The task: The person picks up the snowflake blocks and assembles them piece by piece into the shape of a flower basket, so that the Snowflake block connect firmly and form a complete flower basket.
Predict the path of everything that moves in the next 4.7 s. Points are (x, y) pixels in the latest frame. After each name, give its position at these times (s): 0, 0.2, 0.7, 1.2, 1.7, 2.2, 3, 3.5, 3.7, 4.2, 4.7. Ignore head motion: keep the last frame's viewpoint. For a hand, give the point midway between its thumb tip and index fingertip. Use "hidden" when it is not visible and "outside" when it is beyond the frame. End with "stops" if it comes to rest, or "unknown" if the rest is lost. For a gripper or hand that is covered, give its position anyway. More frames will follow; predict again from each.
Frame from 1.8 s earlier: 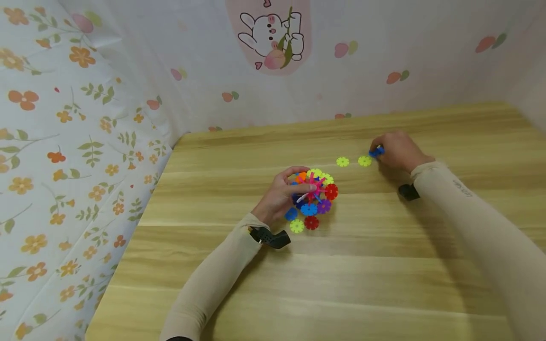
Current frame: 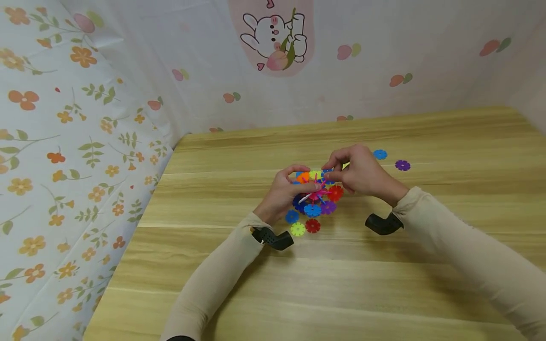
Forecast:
multicolored snowflake block basket: (317, 192) (306, 187) (293, 176) (298, 178) (308, 188) (313, 193) (311, 191) (313, 180) (312, 181) stops
light blue snowflake block: (326, 175) (317, 169) (302, 158) (307, 160) (321, 177) (332, 182) (330, 186) (328, 176) (326, 180) (320, 182) (316, 185)
red snowflake block: (312, 225) (312, 225) (312, 225) (318, 227) (327, 167) (324, 166) (320, 172) (328, 161) (327, 166) (328, 169) (330, 173)
left hand: (318, 177) (307, 171) (294, 162) (297, 164) (313, 172) (320, 173) (317, 172) (308, 165) (311, 168) stops
right hand: (326, 175) (327, 164) (315, 226) (321, 224) (329, 166) (328, 164) (324, 172) (331, 157) (337, 155) (353, 162) (348, 170)

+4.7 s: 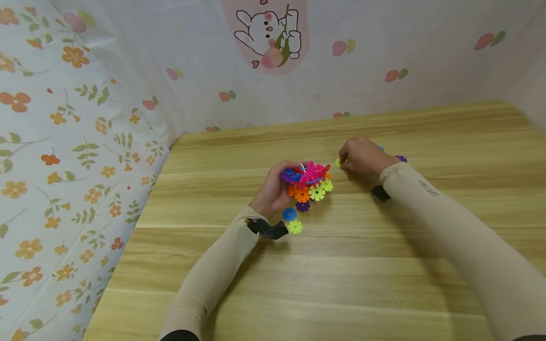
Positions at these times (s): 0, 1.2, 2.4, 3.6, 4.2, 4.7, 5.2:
multicolored snowflake block basket: (308, 182) (314, 188) (313, 185) (309, 184) (314, 189) stops
light blue snowflake block: (313, 182) (325, 197) (326, 194) (316, 200) (316, 206) stops
red snowflake block: (326, 170) (333, 185) (332, 181) (326, 189) (328, 197) stops
neon yellow snowflake block: (339, 162) (330, 167) (327, 167) (325, 173) (331, 179) stops
light blue snowflake block: (377, 150) (377, 150) (377, 150) (380, 147) (340, 158) (327, 170) (321, 173)
left hand: (309, 163) (316, 170) (316, 168) (310, 173) (315, 176) (319, 176) (314, 176)
right hand: (345, 167) (331, 163) (332, 166) (380, 151) (343, 156) (329, 168) (326, 169)

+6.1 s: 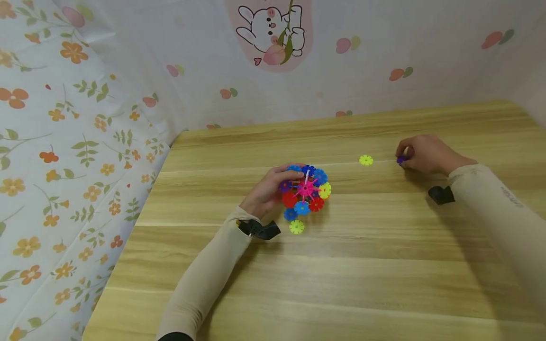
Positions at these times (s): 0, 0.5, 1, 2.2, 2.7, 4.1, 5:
neon yellow snowflake block: (325, 190) (325, 199) (330, 202) (331, 197) (331, 195) (335, 193) (334, 192)
light blue snowflake block: (319, 177) (331, 185) (336, 187) (333, 182) stops
purple snowflake block: (402, 159) (394, 163) (345, 158) (325, 162) (320, 168) (323, 168) (319, 165)
left hand: (309, 171) (314, 178) (319, 179) (317, 176) (316, 177) (318, 175) (318, 172)
right hand: (405, 161) (397, 161) (345, 157) (327, 159) (322, 165) stops

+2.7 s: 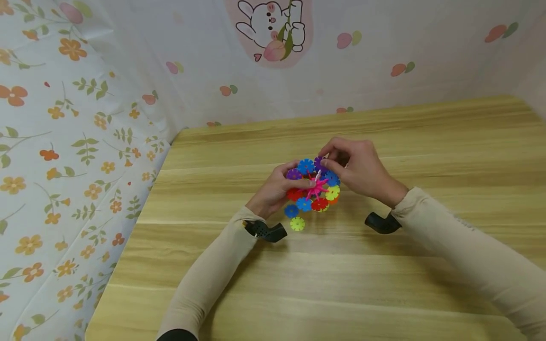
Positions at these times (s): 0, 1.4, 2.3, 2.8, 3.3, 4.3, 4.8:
light blue snowflake block: (305, 204) (307, 202) (307, 200) (295, 201) (294, 203) (297, 205) (297, 206)

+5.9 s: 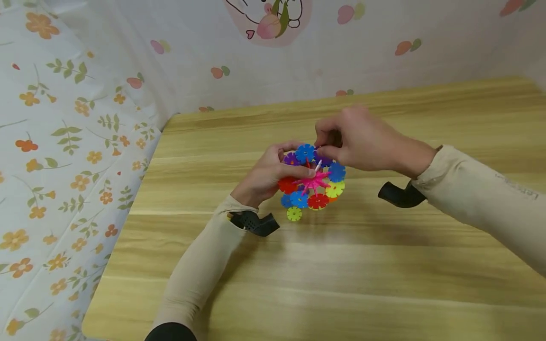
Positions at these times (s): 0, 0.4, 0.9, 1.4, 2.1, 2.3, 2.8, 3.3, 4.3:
multicolored snowflake block basket: (312, 177) (312, 177) (311, 175) (309, 173) (309, 175) (310, 173) (307, 167) (315, 164) (353, 145)
light blue snowflake block: (299, 199) (298, 199) (297, 199) (298, 196) (298, 196) (299, 193) (299, 186) (307, 184) hidden
red snowflake block: (318, 201) (316, 200) (316, 201) (317, 196) (316, 197) (317, 194) (315, 185) (323, 182) hidden
neon yellow snowflake block: (335, 189) (334, 187) (333, 187) (333, 182) (331, 184) (332, 181) (328, 171) (334, 169) hidden
light blue snowflake block: (337, 171) (336, 170) (335, 169) (333, 165) (330, 169) (332, 165) (327, 157) (333, 154) hidden
purple snowflake block: (322, 156) (324, 144) (321, 148) (316, 150) (315, 154) (316, 153) (314, 147) (318, 144) (353, 165)
left hand: (318, 161) (317, 157) (315, 156) (312, 154) (309, 154) (311, 156) (309, 153) (314, 148) (338, 134)
right hand: (324, 152) (324, 138) (319, 145) (318, 145) (317, 152) (320, 147) (332, 149) (333, 157) (375, 151)

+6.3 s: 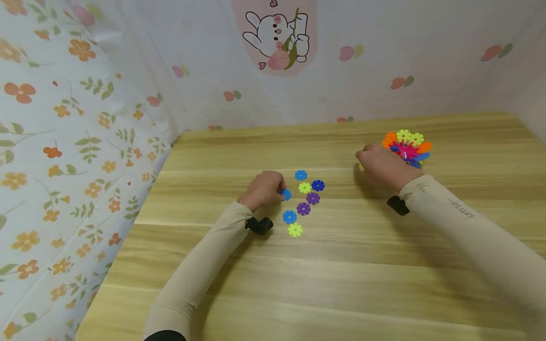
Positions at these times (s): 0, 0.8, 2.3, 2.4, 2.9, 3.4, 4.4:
light blue snowflake block: (286, 194) (287, 193) (306, 173) (306, 172) (309, 172) (307, 169) (300, 169)
neon yellow snowflake block: (361, 167) (356, 172) (321, 172) (321, 170) (322, 169) (318, 166) (311, 167)
left hand: (287, 194) (291, 195) (310, 171) (311, 170) (313, 170) (313, 165) (308, 163)
right hand: (368, 167) (359, 171) (327, 172) (327, 171) (328, 170) (323, 174) (320, 189)

